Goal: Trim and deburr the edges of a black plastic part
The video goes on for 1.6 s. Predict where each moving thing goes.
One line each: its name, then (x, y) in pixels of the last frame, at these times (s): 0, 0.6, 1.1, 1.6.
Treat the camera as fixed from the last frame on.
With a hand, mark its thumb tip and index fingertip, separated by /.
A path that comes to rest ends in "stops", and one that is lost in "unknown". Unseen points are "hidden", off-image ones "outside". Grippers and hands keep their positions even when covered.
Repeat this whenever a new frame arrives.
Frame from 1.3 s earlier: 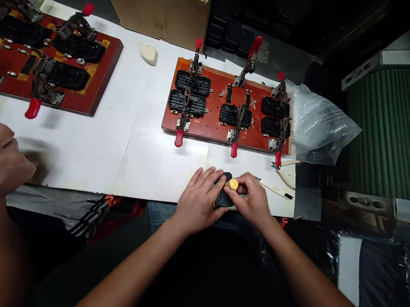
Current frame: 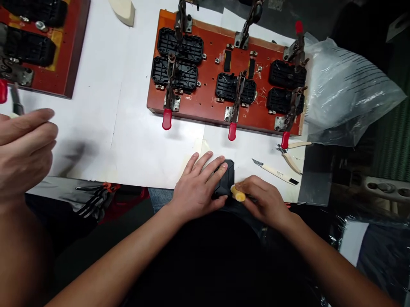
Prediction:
yellow-handled deburring tool: (238, 195) (236, 173) (234, 160) (235, 174)
right hand: (238, 190)/(231, 187) (232, 177)/(235, 175) (228, 168)/(235, 168) (229, 173)/(237, 173)

